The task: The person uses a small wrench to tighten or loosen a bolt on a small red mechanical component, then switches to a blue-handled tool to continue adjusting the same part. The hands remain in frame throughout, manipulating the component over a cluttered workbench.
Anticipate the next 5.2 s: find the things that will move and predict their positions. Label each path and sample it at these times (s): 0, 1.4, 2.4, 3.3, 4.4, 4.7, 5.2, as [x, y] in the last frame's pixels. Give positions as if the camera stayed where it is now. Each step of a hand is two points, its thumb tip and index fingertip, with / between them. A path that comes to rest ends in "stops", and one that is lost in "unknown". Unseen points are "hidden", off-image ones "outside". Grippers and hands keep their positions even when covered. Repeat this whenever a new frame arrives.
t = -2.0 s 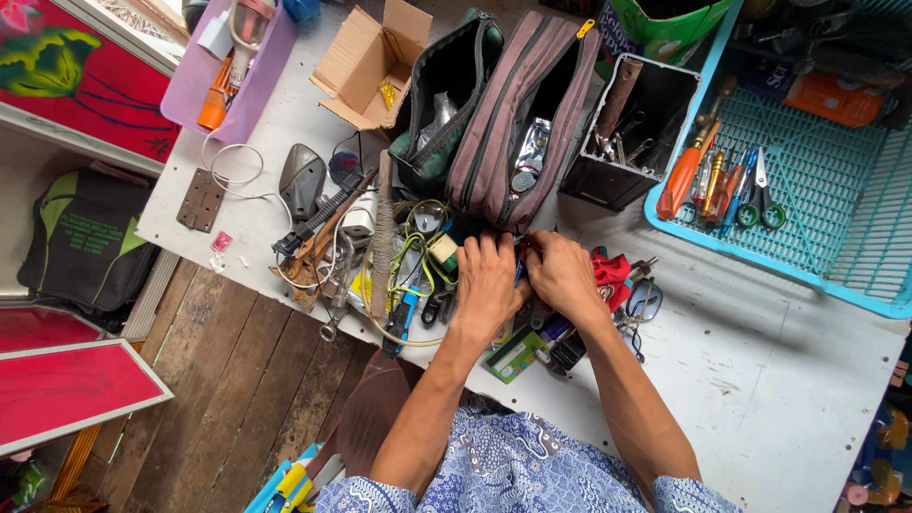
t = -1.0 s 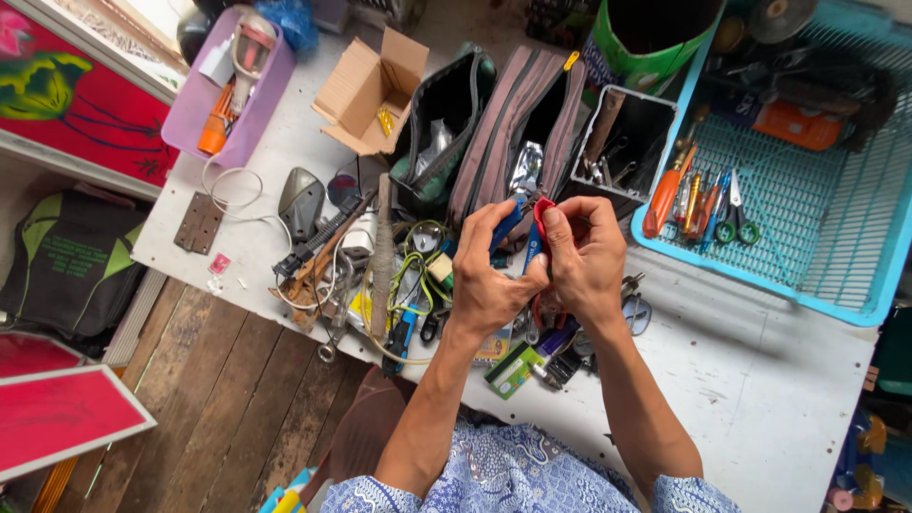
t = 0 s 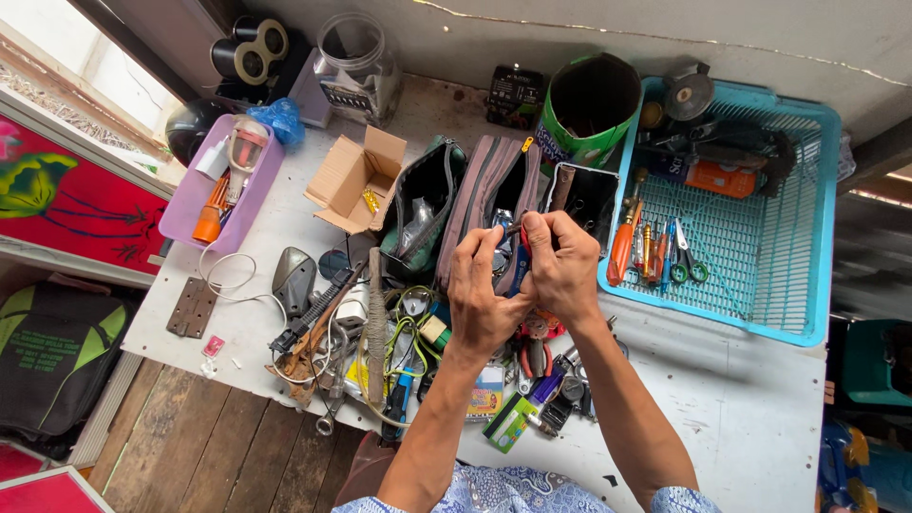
blue-handled cutting pliers: [512, 249] [499, 253] [473, 259] [483, 240] [482, 229] [487, 225] [484, 220]
red patterned cloth: [536, 302] [533, 309] [507, 312] [503, 291] [505, 291] [506, 288] [491, 277]
left hand: [538, 271]/[495, 227] [522, 270]/[482, 226] [494, 279]/[455, 234] [503, 262]/[468, 213] [497, 246]/[465, 196] [500, 253]/[482, 205] [471, 229]/[493, 205]
right hand: [529, 216]/[528, 229] [509, 225]/[512, 227] [489, 231]/[491, 240] [500, 211]/[504, 211] [502, 211]/[504, 205] [537, 193]/[537, 189] [503, 197]/[506, 188]

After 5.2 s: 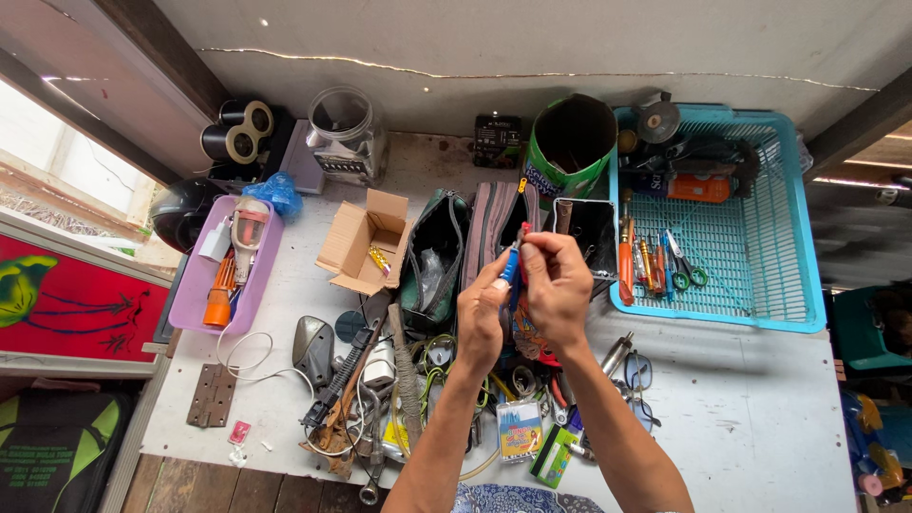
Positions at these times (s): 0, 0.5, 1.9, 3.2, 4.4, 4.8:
red patterned cloth: [529, 325] [522, 320] [522, 326] [541, 338] stops
left hand: [500, 281]/[513, 253] [490, 282]/[513, 255] [500, 279]/[511, 252] [534, 299]/[499, 247] [535, 281]/[486, 238] [538, 283]/[485, 238]

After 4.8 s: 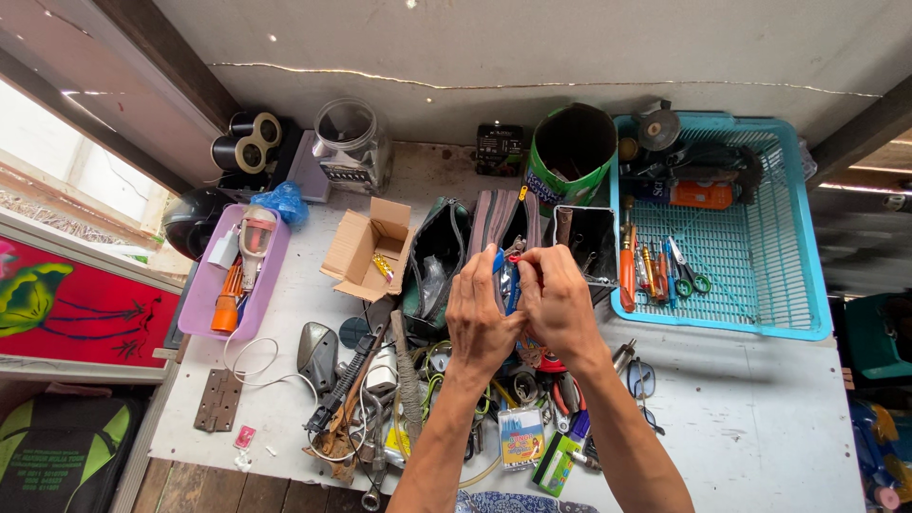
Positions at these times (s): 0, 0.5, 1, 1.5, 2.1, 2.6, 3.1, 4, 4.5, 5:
blue-handled cutting pliers: [507, 276] [507, 275] [509, 269] [501, 263] [490, 261] [484, 259] stops
red patterned cloth: [537, 345] [539, 339] [531, 339] [525, 339] [520, 338] [523, 338] [528, 340] [523, 345] stops
left hand: [538, 290]/[486, 245] [526, 295]/[502, 253] [500, 283]/[512, 249] [497, 272]/[496, 240] [474, 268]/[483, 241] [465, 269]/[475, 242] [466, 269]/[478, 246] [470, 270]/[475, 250] [467, 266]/[485, 246] [465, 267]/[484, 246]
right hand: [522, 266]/[527, 257] [531, 251]/[528, 248] [531, 243]/[531, 236] [520, 255]/[523, 249] [515, 268]/[515, 263] [508, 269]/[511, 265] [510, 268]/[504, 272] [509, 273]/[503, 275] [500, 280]/[509, 264] [496, 278]/[506, 266]

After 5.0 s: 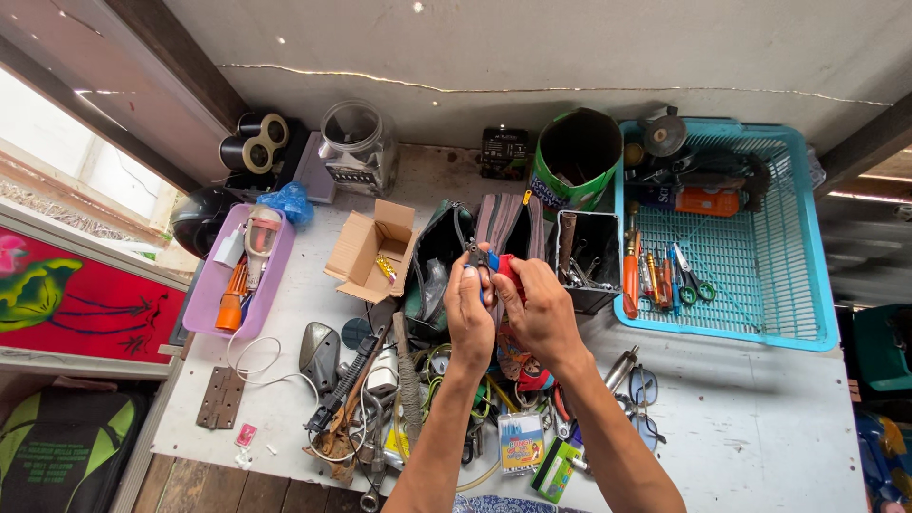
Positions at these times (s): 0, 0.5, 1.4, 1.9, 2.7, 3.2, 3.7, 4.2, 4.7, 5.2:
blue-handled cutting pliers: [484, 265] [482, 268] [474, 274] [473, 282] [476, 278] [482, 281] [481, 272] [506, 267] [498, 260] [494, 261]
left hand: [468, 268]/[487, 247] [465, 269]/[485, 250] [446, 270]/[471, 251] [465, 262]/[457, 272] [463, 267]/[478, 270] [461, 266]/[478, 269] [456, 272]/[466, 262] [494, 286]/[494, 273] [479, 278]/[488, 267] [471, 283]/[487, 253]
right hand: [498, 279]/[509, 267] [495, 281]/[507, 267] [510, 282]/[492, 299] [504, 298]/[487, 319] [492, 280]/[495, 256] [509, 278]/[503, 265] [559, 261]/[539, 251] [510, 265]/[515, 255] [495, 287]/[499, 274] [502, 282]/[504, 272]

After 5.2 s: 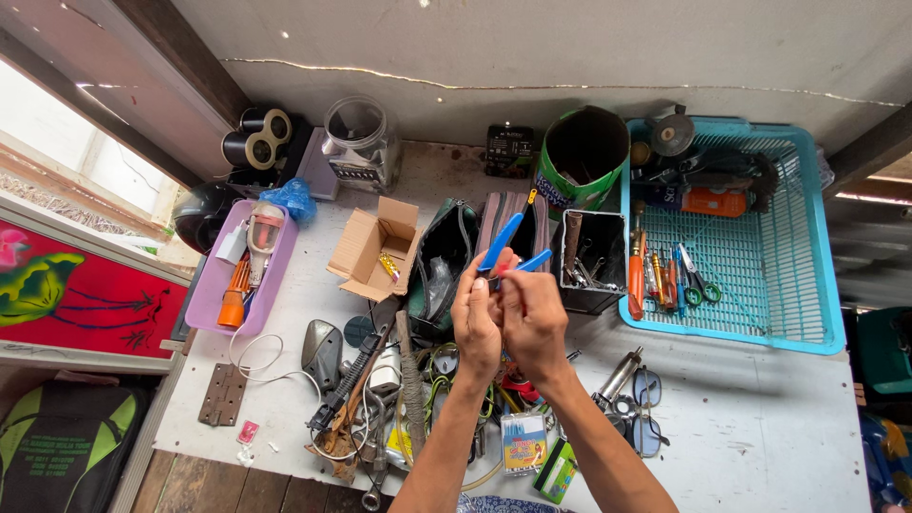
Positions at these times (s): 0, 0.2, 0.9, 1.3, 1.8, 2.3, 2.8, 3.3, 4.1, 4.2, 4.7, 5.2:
blue-handled cutting pliers: [500, 261] [498, 261] [499, 266] [510, 262] [505, 260] [507, 264] [511, 266] [512, 265] [485, 280] [484, 279] [491, 289] [492, 284]
red patterned cloth: [517, 359] [518, 359] [520, 353] [521, 352] [518, 357] [520, 352] [519, 355] [515, 360] [522, 341] [522, 341] [517, 353] [515, 350]
left hand: [476, 282]/[493, 253] [479, 279]/[489, 251] [483, 287]/[487, 254] [513, 281]/[512, 263] [506, 283]/[505, 263] [503, 281]/[508, 263] [494, 277]/[509, 276] [488, 276]/[503, 275] [455, 269]/[483, 280] [455, 270]/[484, 281] [472, 272]/[495, 289] [470, 269]/[492, 292]
right hand: [508, 281]/[511, 271] [508, 279]/[511, 269] [533, 260]/[528, 252] [531, 264]/[527, 253] [521, 277]/[518, 267] [537, 261]/[534, 252] [528, 263]/[536, 255] [510, 276]/[517, 264] [526, 274]/[528, 261] [532, 268]/[536, 255] [506, 290]/[501, 276] [512, 286]/[513, 275]

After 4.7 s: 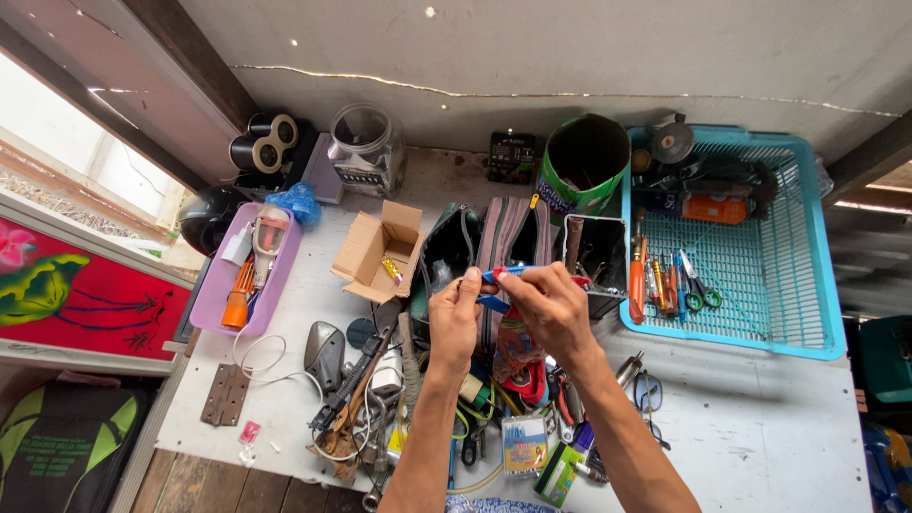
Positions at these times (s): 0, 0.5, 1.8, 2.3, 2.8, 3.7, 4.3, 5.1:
blue-handled cutting pliers: [493, 288] [494, 283] [510, 272] [511, 265] [507, 261] [512, 264] stops
left hand: [474, 271]/[497, 288] [472, 267]/[493, 291] [491, 285]/[501, 278] [492, 283]/[507, 281] [483, 281]/[501, 274] [509, 293]/[502, 262] [496, 287]/[508, 292] [501, 283]/[518, 281]
right hand: [507, 288]/[503, 275] [513, 285]/[514, 274] [536, 257]/[535, 248] [519, 271]/[526, 261] [510, 284]/[512, 268] [534, 275]/[533, 264] [532, 265]/[541, 256] [539, 270]/[548, 260]

